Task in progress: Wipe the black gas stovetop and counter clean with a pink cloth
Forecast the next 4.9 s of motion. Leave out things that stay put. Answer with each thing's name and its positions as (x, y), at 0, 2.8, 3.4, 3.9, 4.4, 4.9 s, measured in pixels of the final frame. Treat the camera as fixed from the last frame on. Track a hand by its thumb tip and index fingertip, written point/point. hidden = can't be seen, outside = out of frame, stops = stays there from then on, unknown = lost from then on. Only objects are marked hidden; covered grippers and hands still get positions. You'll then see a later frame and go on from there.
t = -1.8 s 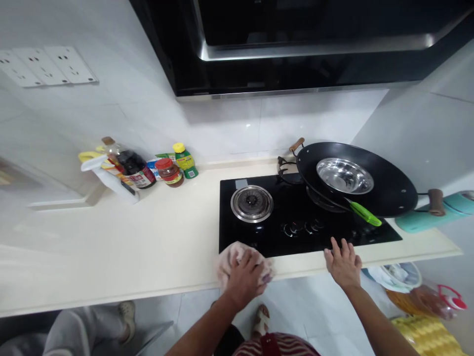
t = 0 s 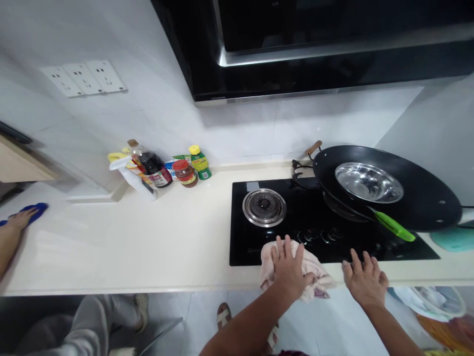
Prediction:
pink cloth: (293, 267) (135, 287) (123, 265) (147, 270) (165, 220) (187, 267)
left hand: (316, 276)/(304, 247) (131, 305)/(144, 277) (115, 284)/(122, 262) (157, 270)/(143, 259) (174, 219)/(172, 212) (186, 283)/(187, 264)
right hand: (346, 261)/(353, 250) (307, 263)/(321, 252) (310, 262)/(322, 256) (308, 259)/(320, 256) stops

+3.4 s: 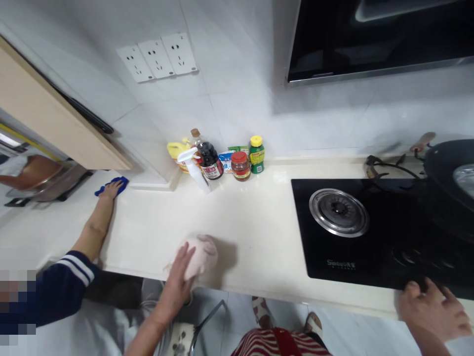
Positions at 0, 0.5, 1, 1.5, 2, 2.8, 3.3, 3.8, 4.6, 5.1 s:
pink cloth: (197, 256) (214, 261) (224, 213) (253, 265) (220, 210) (267, 182) (282, 217) (246, 243) (288, 240) (267, 261)
left hand: (194, 275)/(195, 253) (223, 263)/(208, 250) (234, 212)/(229, 205) (255, 280)/(254, 261) (228, 212)/(220, 203) (275, 181)/(268, 173) (292, 229)/(291, 217) (247, 257)/(247, 241) (297, 257)/(292, 239) (270, 275)/(268, 264)
right hand: (414, 284)/(426, 277) (411, 280)/(424, 278) (410, 280)/(424, 275) (410, 279)/(423, 276) stops

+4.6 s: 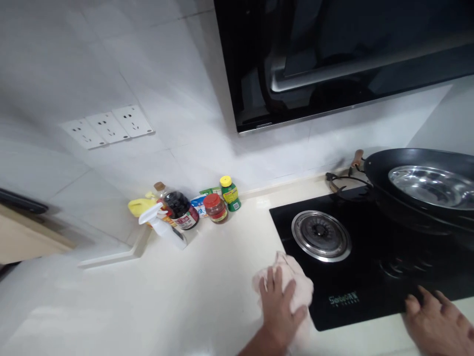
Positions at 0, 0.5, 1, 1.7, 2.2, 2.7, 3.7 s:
pink cloth: (287, 287) (272, 323) (245, 244) (195, 320) (286, 340) (322, 320) (355, 272)
left hand: (302, 308)/(290, 284) (280, 346)/(273, 328) (252, 241)/(247, 228) (200, 315)/(192, 302) (298, 347)/(290, 320) (343, 320)/(328, 293) (284, 298)/(284, 284)

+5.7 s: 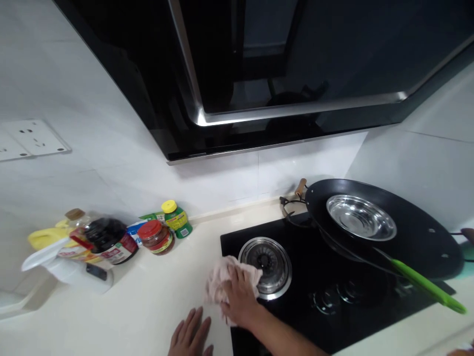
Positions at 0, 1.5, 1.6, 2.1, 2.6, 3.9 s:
pink cloth: (231, 282) (287, 260) (286, 277) (234, 282) (242, 294) (231, 273)
right hand: (221, 307)/(223, 286) (287, 267)/(290, 262) (285, 285)/(288, 279) (228, 293)/(228, 276) (240, 305)/(239, 282) (219, 286)/(215, 265)

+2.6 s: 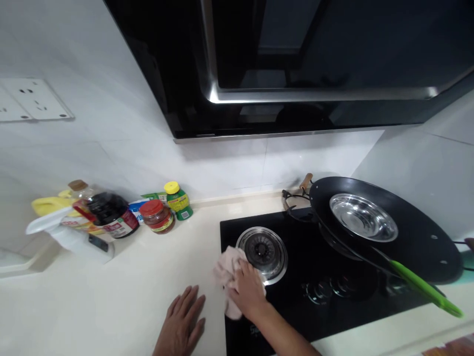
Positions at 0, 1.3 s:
pink cloth: (236, 277) (227, 257)
right hand: (233, 286)/(234, 266) (214, 268)/(212, 248)

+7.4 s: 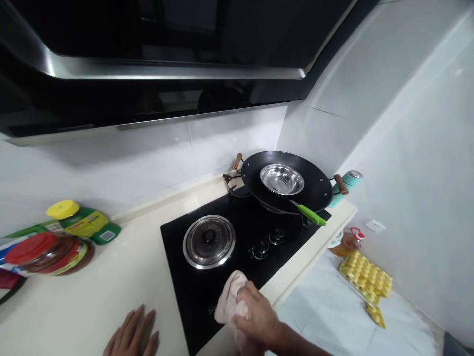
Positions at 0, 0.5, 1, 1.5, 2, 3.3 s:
pink cloth: (235, 304) (244, 256) (223, 218) (190, 216) (170, 246) outside
right hand: (237, 315)/(237, 299) (236, 264)/(240, 246) (219, 220)/(217, 212) (171, 223)/(179, 210) (156, 269)/(148, 260) (174, 321)/(178, 309)

